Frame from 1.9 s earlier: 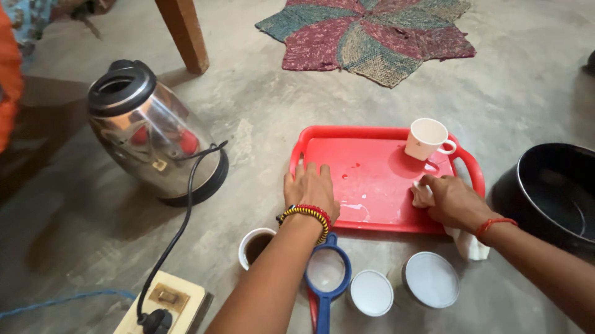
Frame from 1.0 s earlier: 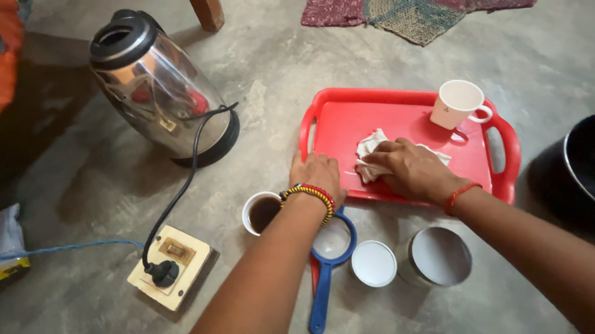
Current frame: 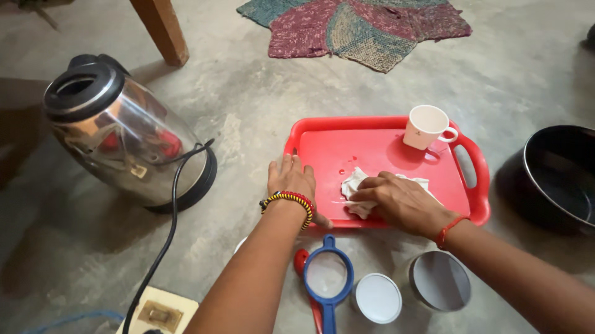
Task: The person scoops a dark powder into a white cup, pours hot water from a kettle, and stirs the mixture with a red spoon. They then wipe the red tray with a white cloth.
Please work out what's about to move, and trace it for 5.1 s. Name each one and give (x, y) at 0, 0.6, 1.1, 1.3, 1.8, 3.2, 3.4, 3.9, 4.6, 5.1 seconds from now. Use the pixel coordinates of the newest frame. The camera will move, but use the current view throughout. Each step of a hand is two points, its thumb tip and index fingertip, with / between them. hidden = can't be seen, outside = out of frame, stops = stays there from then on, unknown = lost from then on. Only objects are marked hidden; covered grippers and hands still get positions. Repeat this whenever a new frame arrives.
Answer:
white cloth: (377, 190) (374, 162) (356, 186) (360, 189) (334, 148) (330, 153) (329, 149) (349, 181) (330, 159) (332, 166)
left hand: (329, 234)/(304, 167) (328, 233)/(301, 149) (325, 233)/(299, 149) (324, 229)/(301, 147) (328, 236)/(300, 149) (316, 220)/(301, 149) (326, 231)/(300, 148) (309, 211)/(300, 147) (319, 228)/(300, 148) (316, 223)/(300, 149)
right hand: (375, 211)/(351, 197) (381, 168)/(366, 153) (349, 215)/(329, 205) (358, 214)/(331, 209) (329, 162)/(316, 153) (326, 168)/(309, 150) (323, 162)/(307, 143) (332, 214)/(308, 194) (327, 174)/(308, 157) (328, 184)/(310, 171)

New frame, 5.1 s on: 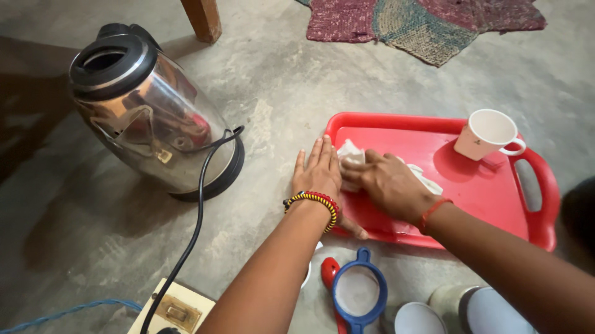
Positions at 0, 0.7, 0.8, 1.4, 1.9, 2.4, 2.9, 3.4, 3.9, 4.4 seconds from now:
white cloth: (367, 167) (388, 190) (381, 183) (367, 145) (386, 158) (401, 171) (416, 190) stops
empty white cup: (487, 135) (487, 135) (487, 135) (487, 135) (487, 135) (487, 135) (485, 131) (466, 126) (389, 142) (315, 179)
left hand: (342, 228)/(331, 145) (336, 216)/(332, 142) (344, 225)/(333, 145) (337, 218)/(335, 141) (339, 241)/(325, 157) (337, 240)/(335, 159) (337, 239)/(333, 164) (349, 202)/(335, 168) (347, 132)/(331, 152) (298, 167)/(298, 158)
right hand: (360, 186)/(340, 170) (367, 215)/(339, 196) (365, 203)/(348, 185) (357, 162)/(339, 137) (376, 171)/(364, 144) (377, 179)/(384, 150) (478, 150)/(480, 143) (481, 145)/(468, 134) (408, 174)/(394, 163) (351, 207)/(326, 195)

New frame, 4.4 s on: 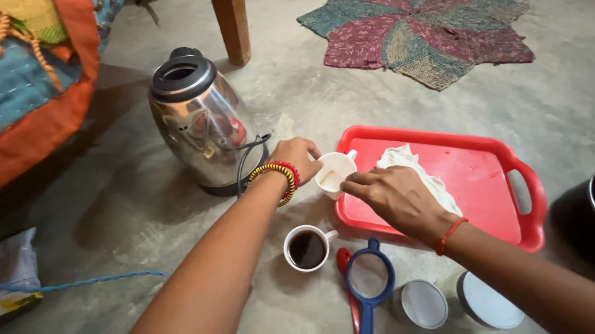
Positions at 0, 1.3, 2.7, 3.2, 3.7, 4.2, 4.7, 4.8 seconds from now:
white cloth: (418, 176) (418, 176) (429, 200) (442, 203) (406, 184) (413, 197) (424, 197) (421, 197)
empty white cup: (336, 174) (300, 199) (290, 193) stops
left hand: (320, 166)/(320, 159) (296, 167)/(291, 154) (342, 182)/(347, 161) (345, 190)/(347, 186) (348, 193)/(353, 189) (351, 197)/(353, 186) (353, 198)/(355, 183) (353, 196)/(355, 180)
right hand: (366, 195)/(345, 186) (353, 177)/(342, 169) (425, 226)/(406, 224) (438, 230)/(410, 219) (394, 197)/(378, 191) (404, 222)/(384, 215) (413, 226)/(392, 211) (411, 223)/(390, 212)

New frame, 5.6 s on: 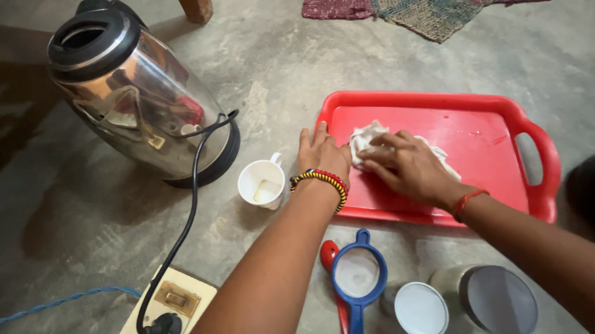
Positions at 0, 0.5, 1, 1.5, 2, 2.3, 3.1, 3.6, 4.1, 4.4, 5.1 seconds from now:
white cloth: (390, 150) (402, 185) (382, 145) (384, 154) (393, 182) (371, 147) (389, 177) (376, 146) (375, 133) (385, 154) (383, 159)
left hand: (338, 171)/(340, 155) (337, 174)/(339, 139) (337, 179)/(340, 139) (335, 176)/(337, 140) (333, 182)/(336, 141) (333, 180)/(337, 136) (333, 179)/(337, 141) (336, 178)/(337, 132) (341, 188)/(340, 127) (335, 199)/(339, 133) (332, 200)/(337, 137)
right hand: (371, 167)/(361, 156) (379, 210)/(366, 202) (372, 153)/(365, 147) (361, 167)/(353, 160) (369, 211)/(345, 199) (356, 165)/(344, 159) (364, 204)/(337, 195) (361, 163)/(350, 155) (360, 151)/(350, 140) (368, 177)/(353, 165) (369, 181)/(346, 163)

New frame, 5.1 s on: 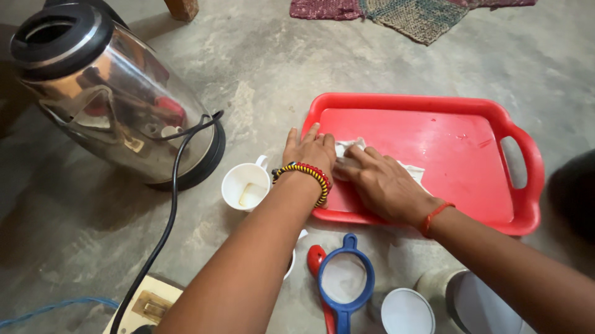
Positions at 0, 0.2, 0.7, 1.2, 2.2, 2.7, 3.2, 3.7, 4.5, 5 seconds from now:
white cloth: (370, 162) (365, 145) (358, 126) (402, 134) (374, 129) (423, 131) (442, 152) (397, 180) (461, 170) (404, 192)
left hand: (320, 203)/(325, 139) (323, 197)/(331, 125) (328, 197)/(327, 121) (333, 149)/(329, 132) (329, 202)/(333, 133) (331, 212)/(329, 137) (330, 182)/(336, 167) (334, 175)/(335, 162) (334, 173)/(341, 158) (335, 172)/(341, 160)
right hand: (356, 184)/(334, 166) (351, 163)/(335, 145) (340, 145)/(331, 118) (391, 148)/(379, 124) (355, 146)/(344, 124) (410, 139)/(400, 118) (426, 158)/(418, 140) (373, 204)/(355, 174) (445, 190)/(428, 157) (383, 215)/(361, 203)

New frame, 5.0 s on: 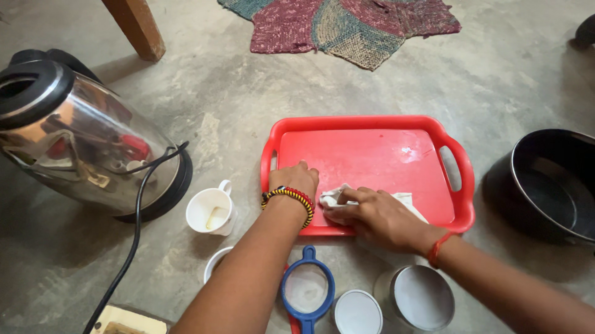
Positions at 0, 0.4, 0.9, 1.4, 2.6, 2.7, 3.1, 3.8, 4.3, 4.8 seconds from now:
white cloth: (363, 201) (393, 197) (408, 200) (370, 196) (361, 196) (360, 195) (382, 195) (374, 197) (356, 195) (380, 199)
left hand: (303, 189)/(309, 176) (303, 189)/(308, 176) (302, 187)/(309, 175) (309, 193)/(311, 177) (304, 182)/(311, 172) (303, 184)/(310, 174) (303, 185)/(310, 173) (305, 180)/(311, 172) stops
right hand: (347, 224)/(326, 215) (388, 223)/(354, 219) (401, 221)/(373, 217) (356, 221)/(339, 219) (342, 215)/(330, 216) (347, 217)/(336, 221) (383, 218)/(367, 220) (358, 221)/(349, 221) (338, 225)/(329, 224) (386, 221)/(374, 220)

